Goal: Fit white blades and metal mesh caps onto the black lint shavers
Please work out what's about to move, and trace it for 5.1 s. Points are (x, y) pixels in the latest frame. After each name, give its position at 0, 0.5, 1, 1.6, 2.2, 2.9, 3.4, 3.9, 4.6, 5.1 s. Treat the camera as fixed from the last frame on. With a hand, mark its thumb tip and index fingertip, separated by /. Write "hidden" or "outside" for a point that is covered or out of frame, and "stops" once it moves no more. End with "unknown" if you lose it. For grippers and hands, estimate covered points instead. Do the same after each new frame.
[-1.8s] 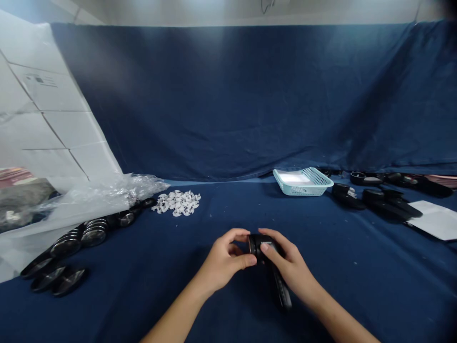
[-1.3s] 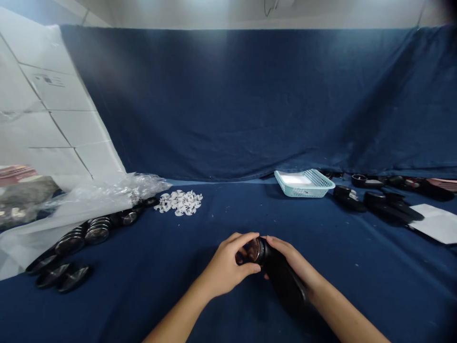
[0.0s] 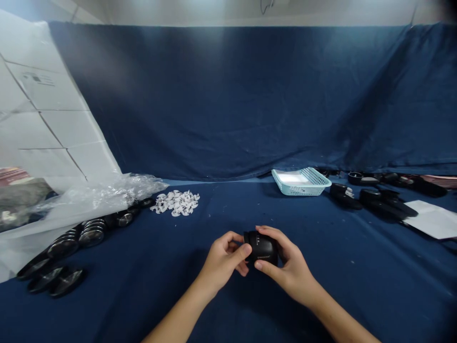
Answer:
black lint shaver body: (265, 252) (265, 253) (262, 257) (276, 277) (272, 276) stops
left hand: (252, 246)/(246, 244) (247, 238)/(246, 250) (244, 235)/(249, 255) (257, 272)/(254, 236) (246, 240)/(250, 241) (253, 252)/(249, 234) (250, 246)/(250, 239) (251, 247)/(249, 240) (252, 247)/(251, 240) (255, 256)/(251, 233)
right hand: (259, 263)/(260, 233) (258, 265)/(256, 240) (257, 268)/(249, 249) (263, 239)/(257, 237) (260, 242)/(258, 237) (260, 243)/(258, 238) (258, 246)/(256, 239) (259, 245)/(258, 238) (257, 248)/(256, 239) (259, 245)/(257, 238)

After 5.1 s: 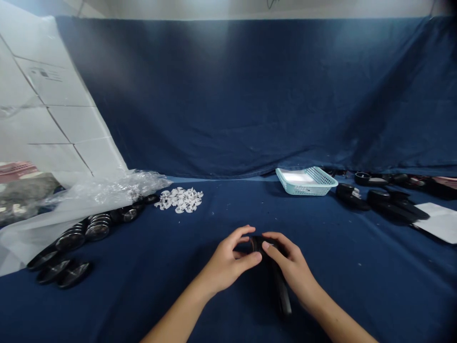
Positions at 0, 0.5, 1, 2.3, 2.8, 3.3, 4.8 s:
black lint shaver body: (277, 275) (278, 274) (276, 276) (270, 290) (269, 295) (267, 271) (245, 278)
metal mesh cap with black rim: (253, 246) (255, 245) (253, 246) (245, 254) (243, 259) (248, 238) (239, 240)
left hand: (260, 254)/(256, 231) (260, 252)/(254, 232) (260, 250)/(257, 239) (266, 297)/(259, 242) (261, 299)/(260, 251) (258, 253)/(252, 225) (252, 239)/(251, 230)
right hand: (264, 243)/(262, 237) (265, 243)/(262, 236) (263, 245)/(260, 237) (260, 249)/(255, 292) (258, 254)/(254, 300) (267, 241)/(247, 264) (250, 270)/(245, 253)

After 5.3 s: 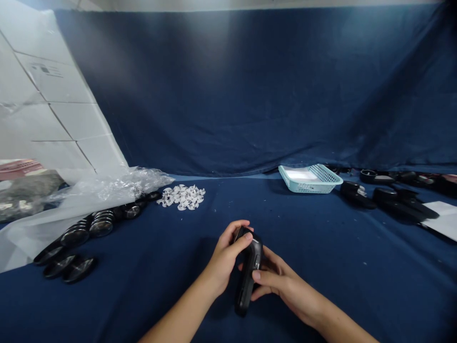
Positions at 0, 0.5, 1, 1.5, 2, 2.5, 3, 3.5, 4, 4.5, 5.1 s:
black lint shaver body: (248, 273) (250, 275) (250, 275) (270, 267) (274, 268) (275, 270) (277, 275) (273, 273) (268, 278) (263, 262) (267, 236)
metal mesh cap with black rim: (241, 235) (241, 237) (238, 237) (249, 236) (256, 234) (257, 233) (260, 246) (256, 243) (255, 242) (245, 239) (253, 231)
left hand: (251, 235)/(250, 225) (255, 238)/(252, 227) (250, 231)/(249, 228) (258, 243)/(254, 219) (263, 252)/(251, 215) (261, 250)/(251, 217) (268, 266)/(263, 227) (270, 264)/(258, 225) (267, 261)/(259, 226) (263, 245)/(243, 230) (256, 241)/(248, 217)
right hand: (253, 274)/(247, 247) (259, 250)/(245, 245) (259, 251)/(245, 261) (270, 240)/(250, 248) (272, 241)/(251, 249) (270, 243)/(253, 258) (270, 237)/(252, 270) (271, 237)/(256, 268) (269, 239)/(249, 273) (272, 237)/(258, 232) (274, 236)/(272, 224)

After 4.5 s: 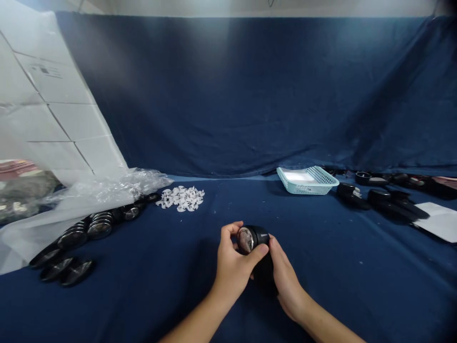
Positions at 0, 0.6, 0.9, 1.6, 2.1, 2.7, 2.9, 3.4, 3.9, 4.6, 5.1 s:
black lint shaver body: (264, 262) (267, 237) (268, 239) (267, 238) (267, 242) (275, 243) (271, 251) (276, 253) (270, 262) (269, 262) (262, 267)
metal mesh cap with black rim: (246, 239) (254, 231) (252, 235) (251, 231) (244, 238) (239, 231) (240, 235) (241, 240) (246, 241) (246, 242) (238, 238)
white rotary blade: hidden hidden hidden hidden hidden (258, 226) (263, 221) (268, 222) (263, 226) (261, 227) (254, 234)
left hand: (264, 245)/(243, 231) (257, 241)/(249, 218) (246, 227)/(250, 223) (260, 239)/(256, 233) (240, 220)/(251, 230) (239, 219)/(242, 232) (252, 245)/(244, 228) (245, 236)/(245, 222) (261, 248)/(260, 227) (260, 248)/(259, 226) (251, 235)/(254, 233)
right hand: (272, 237)/(258, 232) (274, 236)/(272, 224) (274, 237)/(270, 226) (274, 236)/(271, 224) (265, 248)/(267, 226) (283, 231)/(278, 219) (285, 228)/(258, 238) (283, 231)/(256, 239) (277, 235)/(253, 241) (275, 235)/(255, 238) (271, 238)/(248, 251)

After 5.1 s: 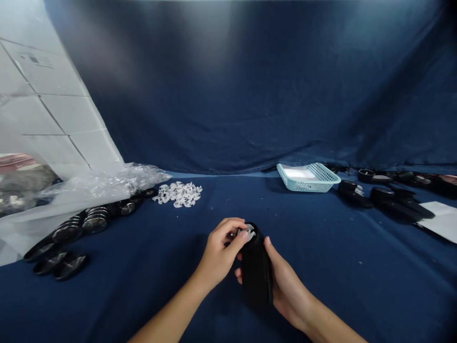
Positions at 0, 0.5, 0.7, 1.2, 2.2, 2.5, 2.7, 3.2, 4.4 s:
black lint shaver body: (256, 267) (258, 267) (259, 267) (260, 268) (260, 274) (264, 272) (262, 273) (265, 269) (268, 259)
metal mesh cap with black rim: (232, 236) (232, 237) (232, 239) hidden hidden hidden hidden (236, 242) (223, 221)
white rotary blade: (248, 232) (248, 235) (249, 236) (250, 234) (253, 243) (260, 244) (257, 247) (262, 243) (264, 230)
left hand: (245, 233)/(249, 231) (248, 237)/(249, 235) (249, 237)/(250, 236) (243, 232)/(246, 222) (242, 237)/(244, 223) (247, 241)/(248, 229) (247, 242)/(248, 232) (233, 224)/(238, 223) (230, 231)/(222, 224)
right hand: (266, 237)/(242, 250) (266, 239)/(256, 232) (267, 239)/(257, 232) (269, 237)/(248, 242) (266, 239)/(240, 258) (268, 237)/(244, 251) (268, 238)/(244, 252) (271, 237)/(247, 243) (274, 231)/(252, 236)

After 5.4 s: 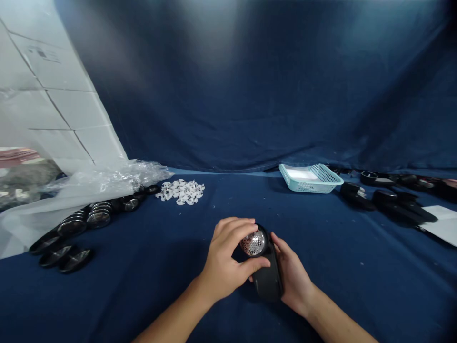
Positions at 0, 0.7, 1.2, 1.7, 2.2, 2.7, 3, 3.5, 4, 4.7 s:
black lint shaver body: (266, 268) (267, 268) (267, 268) (260, 267) (260, 243) (256, 273) (287, 274) (272, 228) (261, 236) (254, 238)
metal mesh cap with black rim: (253, 242) (254, 241) (253, 240) (249, 237) (243, 233) (246, 233) (250, 239) (242, 228) (250, 239) (240, 228)
left hand: (270, 266)/(259, 231) (269, 261)/(259, 230) (270, 263)/(259, 228) (266, 259)/(252, 227) (259, 248)/(243, 224) (260, 250)/(246, 224) (265, 259)/(252, 226) (252, 238)/(241, 215) (266, 267)/(254, 225) (252, 239)/(238, 217)
right hand: (268, 234)/(251, 240) (268, 235)/(252, 243) (268, 234)/(250, 240) (273, 237)/(256, 228) (262, 251)/(261, 223) (270, 241)/(257, 229) (279, 232)/(252, 264) (264, 250)/(262, 250) (272, 233)/(258, 266) (259, 249)/(258, 227)

